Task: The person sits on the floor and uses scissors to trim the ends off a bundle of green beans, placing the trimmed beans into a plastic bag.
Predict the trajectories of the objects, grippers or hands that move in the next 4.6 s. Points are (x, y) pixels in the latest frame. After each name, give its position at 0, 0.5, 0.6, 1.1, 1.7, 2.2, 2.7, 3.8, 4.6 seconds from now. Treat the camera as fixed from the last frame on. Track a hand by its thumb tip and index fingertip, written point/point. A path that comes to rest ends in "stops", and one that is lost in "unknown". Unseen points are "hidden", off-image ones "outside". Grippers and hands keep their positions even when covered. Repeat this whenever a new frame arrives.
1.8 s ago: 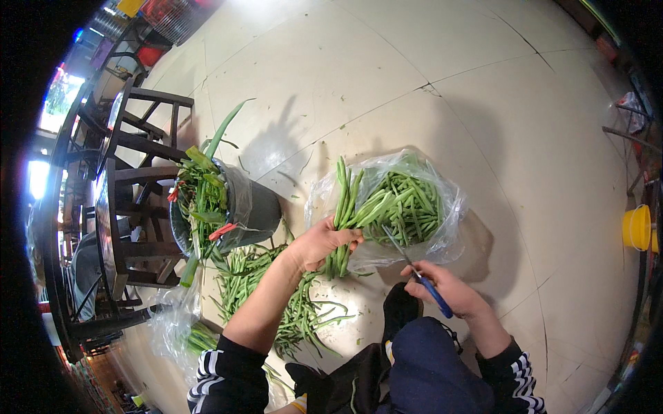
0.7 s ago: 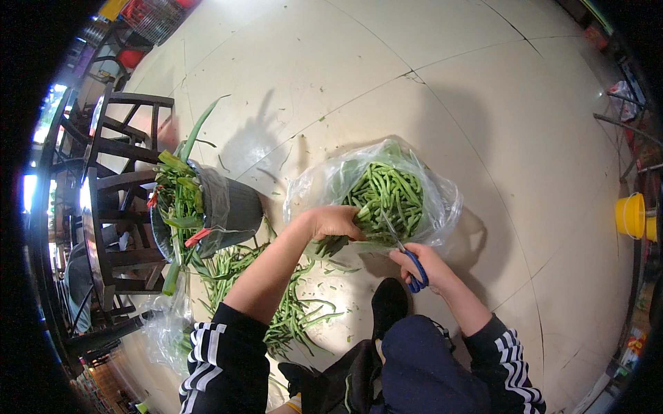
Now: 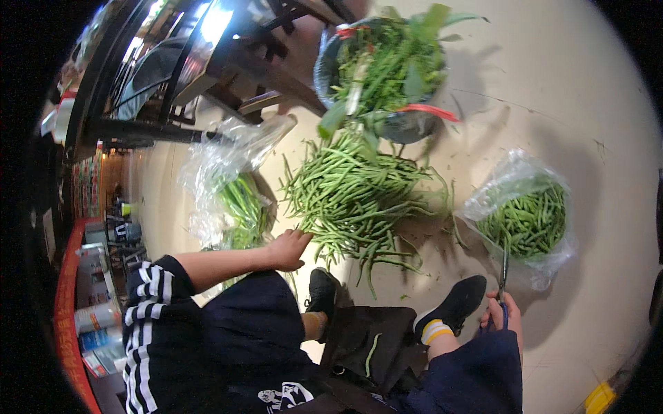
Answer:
blue-handled scissors: (501, 293) (491, 284) (489, 285) (476, 282) (478, 283) (479, 285) (481, 285) (479, 171) (323, 365)
bunch of green beans: hidden hidden hidden hidden (357, 225) (336, 204) (348, 239) (246, 246) outside
left hand: (302, 264)/(311, 232) (345, 212)/(336, 167) (345, 216)/(337, 174) (332, 251)/(343, 231) (337, 242)/(341, 236) (321, 221)/(329, 194) (329, 260)/(329, 241) (250, 287)/(277, 236) outside
right hand: (492, 298)/(488, 297) (483, 292)/(482, 290) (480, 290)/(479, 289) (464, 288)/(466, 288) unknown

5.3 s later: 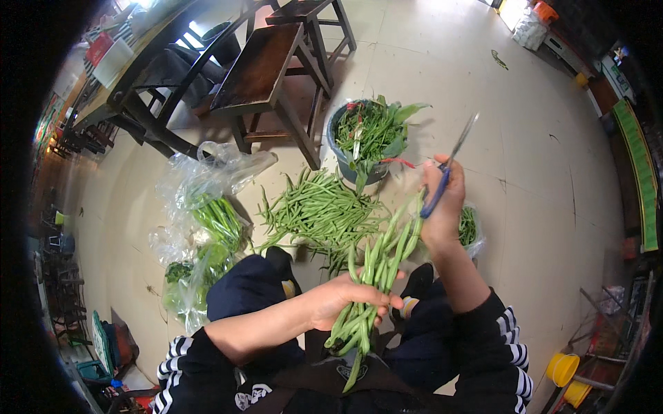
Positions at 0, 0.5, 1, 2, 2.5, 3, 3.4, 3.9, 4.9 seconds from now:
blue-handled scissors: (446, 169) (409, 176) (422, 172) (450, 143) (442, 85) (403, 133) (400, 156) (534, 156) (391, 181)
bunch of green beans: (371, 290) (350, 243) (343, 235) (340, 228) (325, 225) (328, 209) (343, 216) (342, 210) (325, 201)
single green bean: hidden hidden hidden hidden hidden hidden hidden (463, 150) (364, 200)
left hand: (382, 300)/(399, 274) (357, 266)/(380, 236) (342, 268)/(367, 234) (344, 258)/(363, 229) (340, 229)/(342, 220) (340, 221)/(361, 188) (355, 239)/(381, 224) (355, 225)/(371, 206) (337, 192)/(349, 182)
right hand: (431, 166)/(436, 161) (390, 195)/(395, 178) (393, 193)/(407, 164) (419, 163)/(433, 140) (414, 89)/(429, 81) (380, 141)/(390, 133) (385, 162)/(386, 155) (510, 140)/(521, 138) (370, 198)/(385, 180)

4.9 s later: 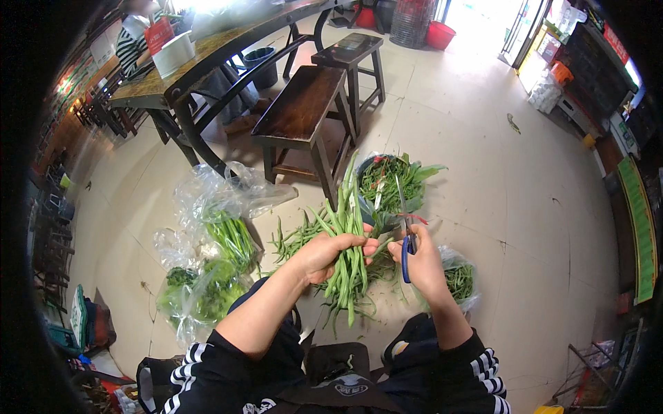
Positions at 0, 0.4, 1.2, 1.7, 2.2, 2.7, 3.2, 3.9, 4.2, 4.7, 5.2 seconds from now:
blue-handled scissors: (406, 234) (386, 237) (402, 233) (401, 251) (415, 250) (393, 286) (394, 281) (411, 237) (448, 244) (441, 243) (407, 241)
bunch of green beans: (348, 243) (355, 246) (354, 239) (331, 224) (327, 223) (325, 222) (324, 216) (361, 229) (363, 250) (362, 253) (369, 247)
left hand: (361, 237)/(370, 230) (369, 243)/(375, 229) (375, 234)/(375, 233) (350, 228)/(352, 219) (348, 223)/(353, 215) (334, 205)/(347, 201) (337, 201)/(347, 196) (380, 230)/(379, 225) (382, 238)/(383, 230) (375, 231)/(379, 237) (374, 233)/(382, 223)
right hand: (387, 246)/(401, 233) (362, 261)/(377, 235) (374, 250)/(390, 233) (394, 264)/(390, 256) (399, 258)/(402, 258) (386, 303)/(379, 293) (384, 300)/(381, 291) (385, 256)/(400, 236) (434, 264)/(442, 242) (423, 257)/(434, 242) (380, 259)/(394, 243)

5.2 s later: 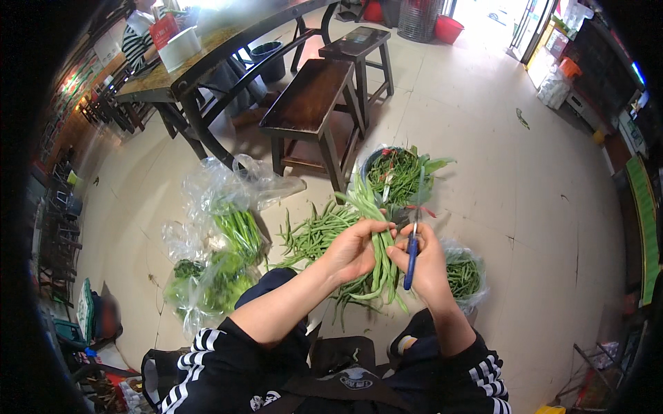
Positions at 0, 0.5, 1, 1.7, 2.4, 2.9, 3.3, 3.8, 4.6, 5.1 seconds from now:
blue-handled scissors: (414, 233) (422, 229) (418, 239) (410, 226) (466, 210) (453, 222) (418, 249) (414, 239) (484, 224) (436, 228)
bunch of green beans: (377, 238) (384, 231) (375, 230) (384, 244) (397, 273) (392, 295) (393, 303) (390, 279) (389, 251) (394, 251)
left hand: (382, 224)/(390, 214) (389, 224)/(398, 208) (383, 218)/(386, 210) (404, 258)/(408, 233) (407, 294)/(416, 277) (398, 316)/(417, 299) (397, 323)/(407, 316) (407, 288)/(408, 285) (401, 265)/(411, 256) (401, 273)/(414, 257)
right hand: (387, 251)/(401, 234) (397, 242)/(410, 227) (393, 250)/(410, 230) (397, 236)/(410, 214) (446, 213)/(454, 203) (432, 243)/(438, 221) (416, 260)/(412, 244) (405, 257)/(417, 237) (461, 225)/(471, 213) (416, 240)/(427, 221)

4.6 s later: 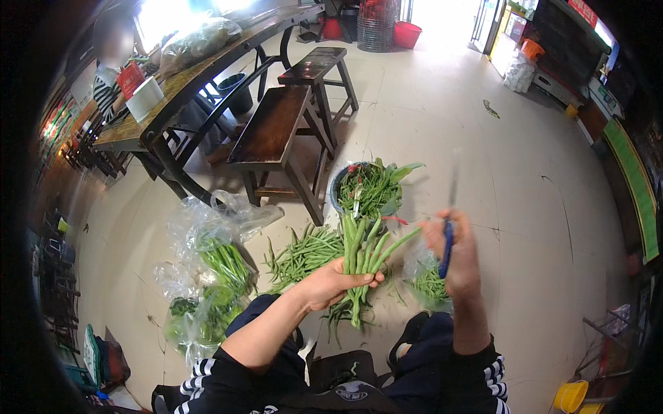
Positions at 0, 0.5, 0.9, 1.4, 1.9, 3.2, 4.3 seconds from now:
blue-handled scissors: (449, 224) (402, 235) (406, 231) (422, 229) (385, 259) (364, 262) (365, 268)
bunch of green beans: (358, 265) (363, 265) (364, 269) (337, 255) (302, 237) (296, 247) (297, 241)
left hand: (372, 277)/(382, 267) (374, 285)/(386, 267) (369, 294)/(384, 274) (352, 265)/(365, 249) (315, 242)/(324, 228) (306, 260)/(308, 260) (299, 251)/(301, 238)
right hand: (424, 229)/(435, 215) (383, 251)/(392, 231) (384, 249)/(394, 229) (401, 233)/(406, 225) (370, 269)/(376, 262) (350, 269)/(355, 268) (351, 278)/(358, 269)

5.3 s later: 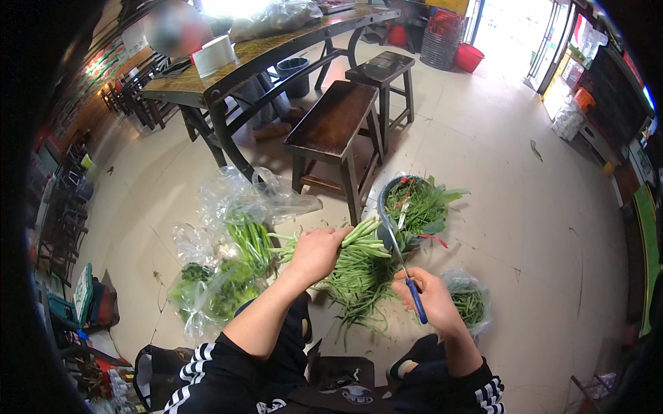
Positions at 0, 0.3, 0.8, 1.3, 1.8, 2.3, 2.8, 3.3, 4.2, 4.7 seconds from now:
blue-handled scissors: (408, 277) (403, 280) (430, 262) (434, 267) (375, 294) (358, 278) (367, 273) (381, 266) (393, 263) (400, 265)
bunch of green beans: (337, 242) (338, 242) (353, 239) (343, 214) (329, 198) (327, 191) (331, 195) (341, 200) (328, 197) (331, 200)
left hand: (335, 248)/(351, 229) (335, 251)/(351, 229) (367, 248)/(371, 244) (332, 197)/(340, 194) (307, 189)/(324, 176) (296, 178)/(302, 174) (304, 183)/(319, 168) (317, 190)/(335, 172) (301, 185)/(312, 182) (305, 184)/(315, 182)
right hand: (393, 285)/(396, 280) (389, 288)/(394, 285) (415, 261)/(416, 256) (419, 269)/(416, 262) (362, 295)/(357, 293) (371, 273)/(337, 280) (355, 271)/(349, 276) (364, 267)/(363, 270) (379, 262)/(375, 266) (385, 268)/(383, 268)

